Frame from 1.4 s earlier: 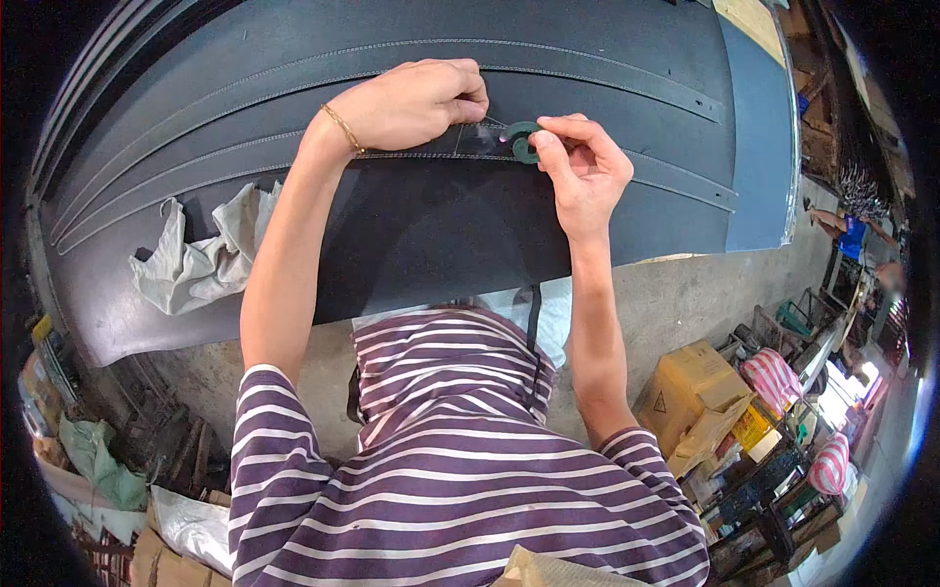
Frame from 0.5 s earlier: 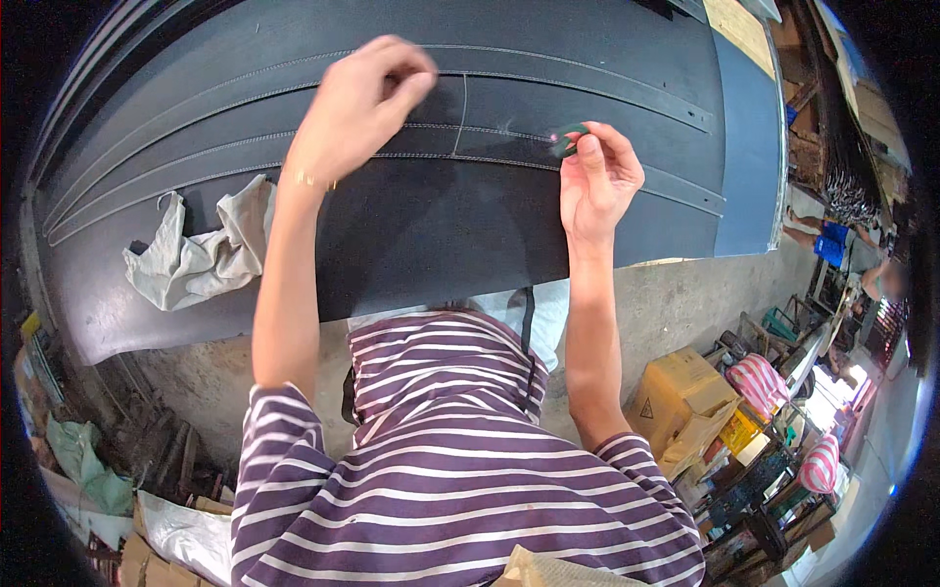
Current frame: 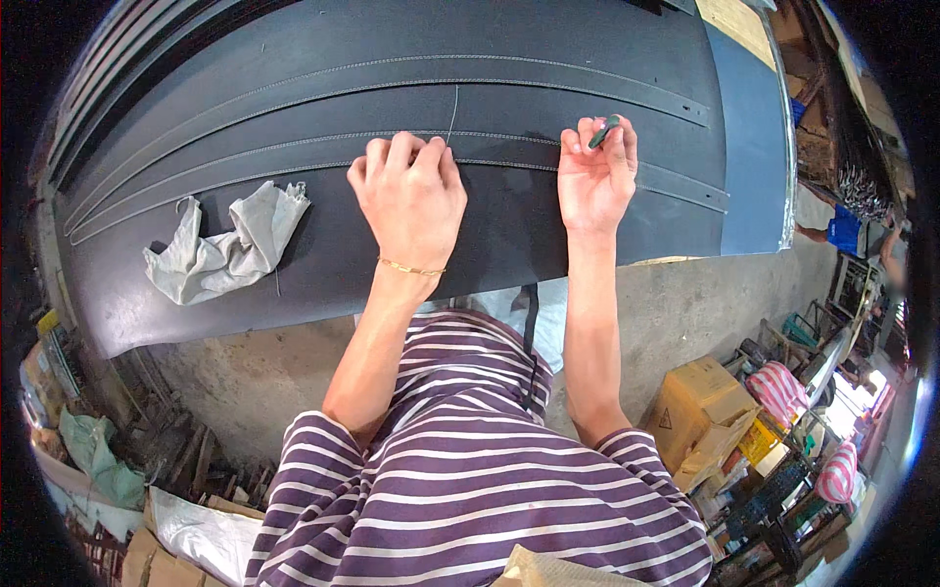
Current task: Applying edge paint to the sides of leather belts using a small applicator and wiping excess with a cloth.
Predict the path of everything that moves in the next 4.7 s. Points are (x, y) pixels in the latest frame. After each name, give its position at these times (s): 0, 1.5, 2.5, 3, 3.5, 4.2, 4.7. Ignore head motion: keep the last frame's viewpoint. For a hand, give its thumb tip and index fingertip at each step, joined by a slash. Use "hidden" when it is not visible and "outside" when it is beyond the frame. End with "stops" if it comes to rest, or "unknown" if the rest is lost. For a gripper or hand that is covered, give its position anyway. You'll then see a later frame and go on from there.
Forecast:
green smouldering incense coil: (604, 132) (544, 116) (505, 130) (460, 167) (457, 168) (527, 114) (709, 269)
crumpled grey cloth: (225, 247) (225, 247) (225, 247) (225, 247) (225, 247) (274, 183) (568, 113)
black stitched leather belt: (441, 147) (441, 147) (441, 147) (441, 147) (441, 147) (441, 147) (561, 148)
left hand: (447, 151)/(438, 141) (439, 193)/(423, 149) (442, 219)/(443, 210) (448, 227)/(450, 219) (448, 229)/(450, 221) (288, 207)/(275, 175) (575, 177)/(573, 114)
right hand: (622, 135)/(623, 119) (568, 116)/(570, 101) (520, 125)/(520, 107) (471, 160)/(469, 149) (470, 162)/(468, 151) (542, 116)/(540, 94) (712, 281)/(709, 295)

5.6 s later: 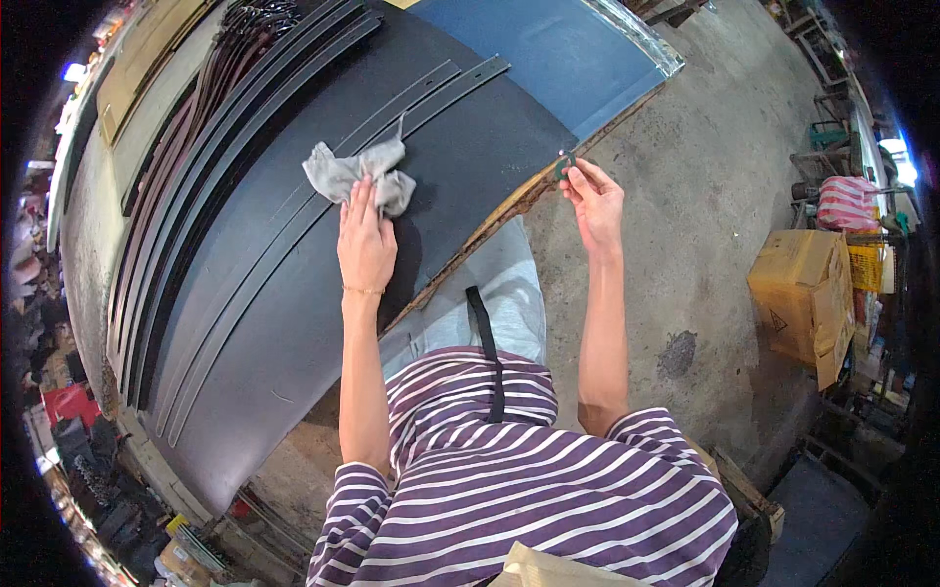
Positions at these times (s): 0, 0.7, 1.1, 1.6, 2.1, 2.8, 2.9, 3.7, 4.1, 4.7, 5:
green smouldering incense coil: (564, 164) (529, 181) (523, 185) (701, 249) (668, 209) (341, 181) (333, 187) (310, 236) stops
crumpled grey cloth: (360, 175) (370, 210) (371, 210) (671, 163) (479, 163) (486, 168) stops
black stitched leather belt: (313, 208) (313, 208) (313, 208) (313, 208) (313, 208) (313, 208) (313, 208) (267, 245) (274, 248) (292, 246) (293, 246)
left hand: (381, 219)/(373, 181) (393, 259)/(385, 222) (396, 256)/(384, 220) (637, 177)/(646, 162) (452, 185)/(420, 146) (314, 248)/(309, 248) (314, 248)/(308, 247) (321, 257)/(310, 253) (320, 256)/(309, 252) (302, 266)/(287, 261) (313, 258)/(299, 250)
right hand: (572, 170)/(570, 159) (539, 202)/(534, 193) (535, 208)/(525, 198) (692, 250)/(698, 248) (673, 215)/(680, 204) (347, 178)/(342, 163) (336, 182)/(331, 168) (319, 226)/(305, 221) (319, 227)/(307, 222) (318, 215)/(307, 208) (318, 221)/(305, 215)

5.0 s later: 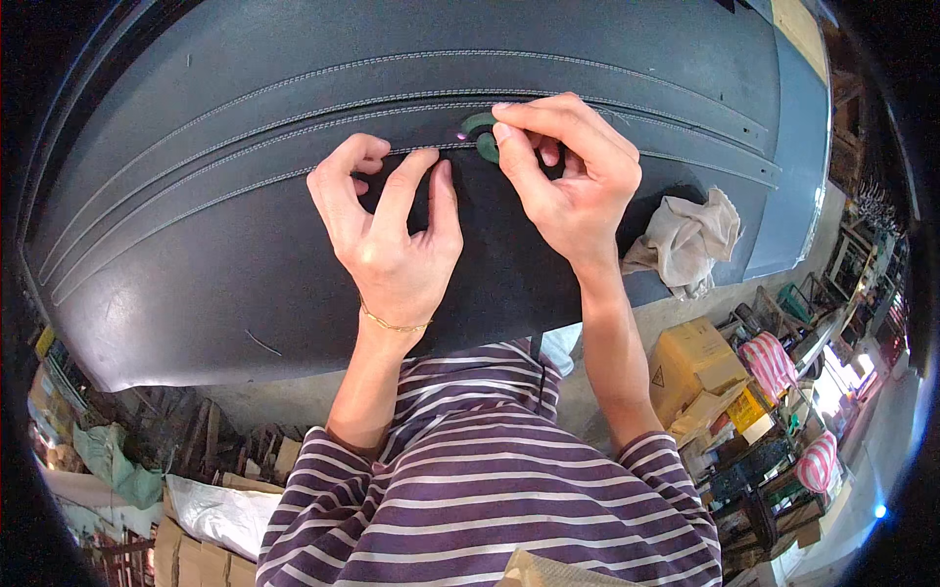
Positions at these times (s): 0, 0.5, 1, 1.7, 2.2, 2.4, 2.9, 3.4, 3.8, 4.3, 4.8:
green smouldering incense coil: (482, 135) (470, 144) (475, 137) (798, 274) (743, 106) (739, 92) (734, 81) (733, 80) (746, 95) (512, 141) (508, 183)
crumpled grey cloth: (684, 241) (684, 241) (684, 241) (697, 231) (605, 131) (182, 185) (153, 347) stops
black stitched leather belt: (419, 128) (418, 128) (436, 123) (436, 123) (436, 123) (436, 123) (464, 101) (452, 99) (425, 87) (456, 171) (451, 170)
left hand: (434, 166)/(429, 148) (432, 169)/(431, 151) (404, 176)/(408, 170) (671, 271)/(696, 254) (550, 159)/(558, 100) (209, 207)/(171, 179) (408, 164)/(424, 115) (420, 161)/(434, 120) (395, 110)/(390, 89) (442, 180)/(435, 175) unknown
right hand: (504, 130)/(503, 111) (493, 140)/(489, 122) (499, 134)/(497, 116) (802, 287)/(808, 265) (750, 105)/(753, 96) (753, 101)/(756, 91) (745, 94)/(747, 86) (745, 93)/(747, 84) (755, 104)/(760, 95) (543, 125)/(534, 104) (523, 170)/(511, 154)

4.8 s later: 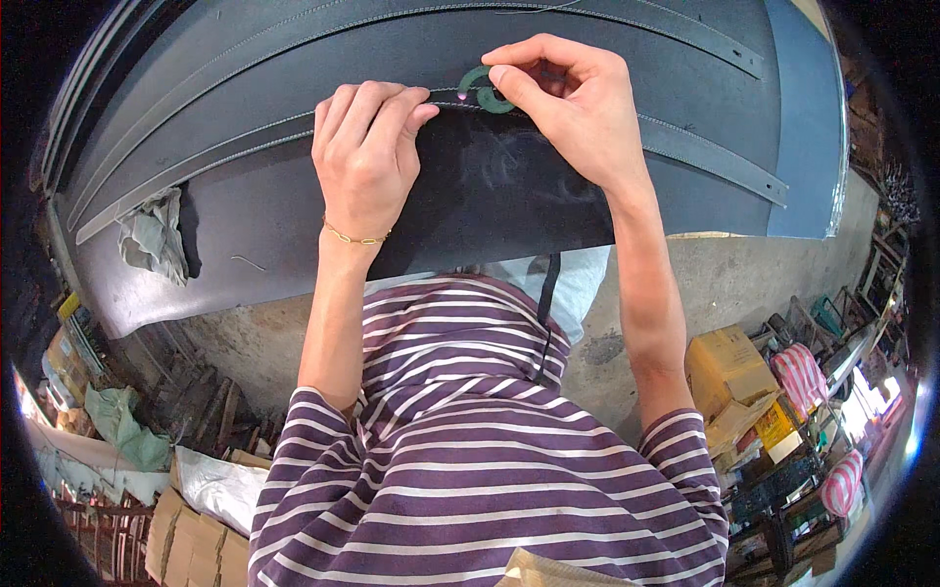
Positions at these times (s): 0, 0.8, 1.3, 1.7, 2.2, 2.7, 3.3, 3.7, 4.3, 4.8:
green smouldering incense coil: (485, 90) (481, 89) (480, 92) (497, 76) (707, 219) (759, 279) hidden hidden hidden (714, 115)
crumpled grey cloth: (154, 238) (154, 238) (154, 238) (154, 238) (159, 222) (211, 174) (353, 91) (342, 52) (261, 112) (261, 112)
black stitched leather belt: (439, 93) (436, 97) (439, 99) (443, 100) (423, 88) (423, 88) (423, 88) (423, 88) (446, 85) (494, 83)
right hand: (497, 74)/(487, 64) (495, 73)/(485, 64) (489, 78)/(479, 66) (514, 59)/(505, 46) (852, 209)/(854, 192) (760, 292)/(764, 284) (684, 82)/(690, 67) (735, 93)/(748, 89) (720, 82)/(732, 77) (726, 139)/(728, 120)

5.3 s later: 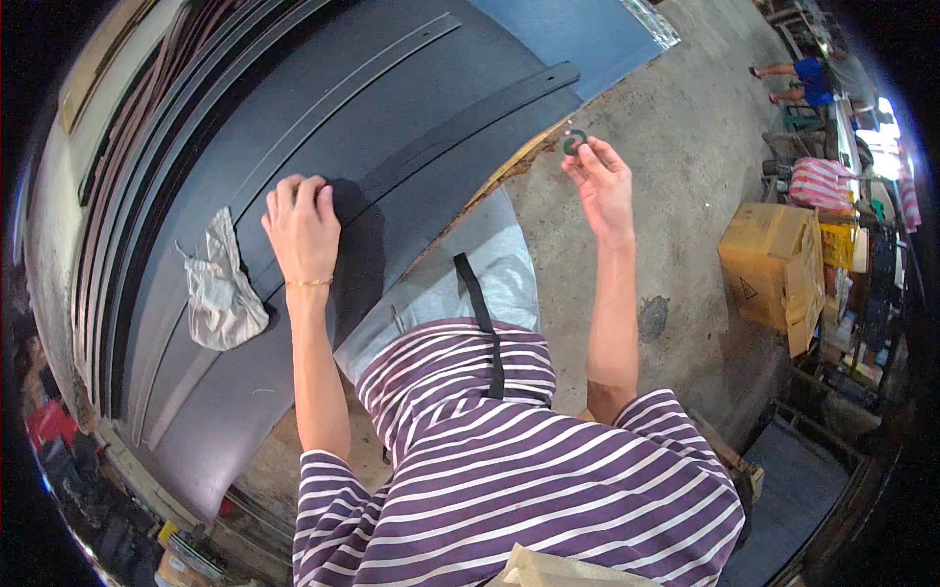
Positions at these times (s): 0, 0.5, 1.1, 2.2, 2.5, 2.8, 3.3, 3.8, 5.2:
green smouldering incense coil: (574, 141) (572, 140) (594, 150) (332, 183) (340, 195) (339, 199) (338, 193) (383, 119) (623, 120)
crumpled grey cloth: (222, 291) (222, 291) (222, 291) (222, 291) (222, 291) (222, 291) (222, 291) (327, 212) (269, 236)
black stitched leather belt: (352, 197) (346, 206) (316, 241) stops
left hand: (330, 193)/(320, 187) (334, 230)/(310, 203) (421, 166)/(403, 143) (431, 270)/(426, 267) (427, 278)/(421, 277) (430, 283)/(422, 276) (414, 292)/(407, 289) (334, 238)/(278, 221) (235, 296)/(219, 291)
right hand: (586, 148)/(583, 139) (571, 143)/(576, 146) (604, 156)/(605, 148) (333, 168)/(330, 164) (337, 186)/(335, 181) (337, 189)/(334, 185) (336, 181)/(332, 176) (399, 100)/(388, 93) (627, 124)/(624, 110)

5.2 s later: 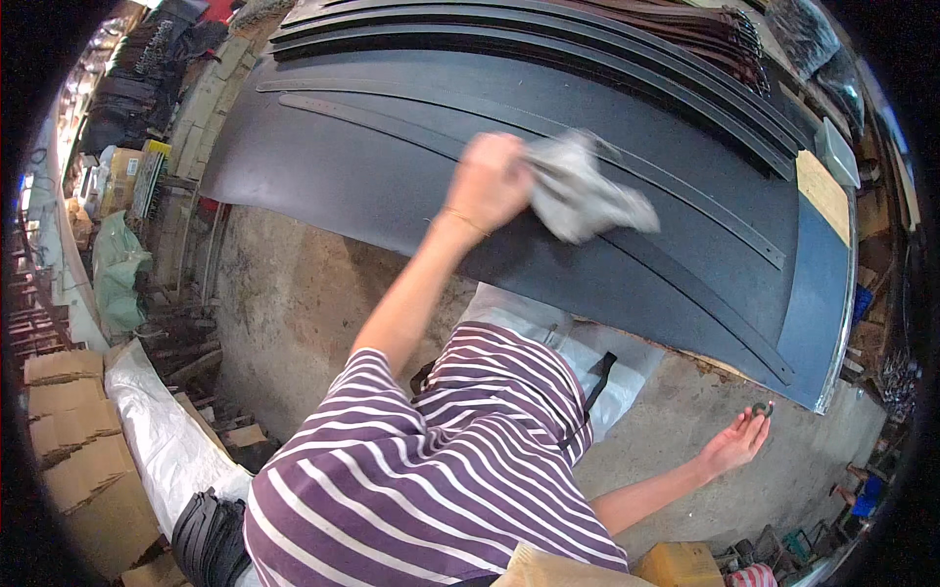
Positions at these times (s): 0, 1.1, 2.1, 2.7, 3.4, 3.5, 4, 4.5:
green smouldering incense coil: (761, 409) (756, 298) (615, 205) (657, 205) (518, 160) (522, 160) (535, 150) (543, 148)
crumpled grey cloth: (582, 188) (678, 241) (299, 134) stops
black stitched leather belt: (558, 205) (558, 205) (581, 237) (637, 256) (626, 267) (629, 273) (637, 267) (638, 251)
left hand: (513, 171)/(512, 152) (663, 280)/(667, 249) (359, 165)/(351, 140) (443, 199)/(441, 195) (456, 188)/(456, 182) (458, 190)/(458, 186) (457, 182)/(457, 177) (462, 185)/(463, 178)
right hand: (761, 414)/(767, 406) (759, 306)/(764, 294) (622, 209)/(626, 200) (662, 207)/(667, 201) (524, 162)/(526, 156) (531, 161)/(532, 155) (543, 152)/(544, 145) (553, 150)/(555, 142)

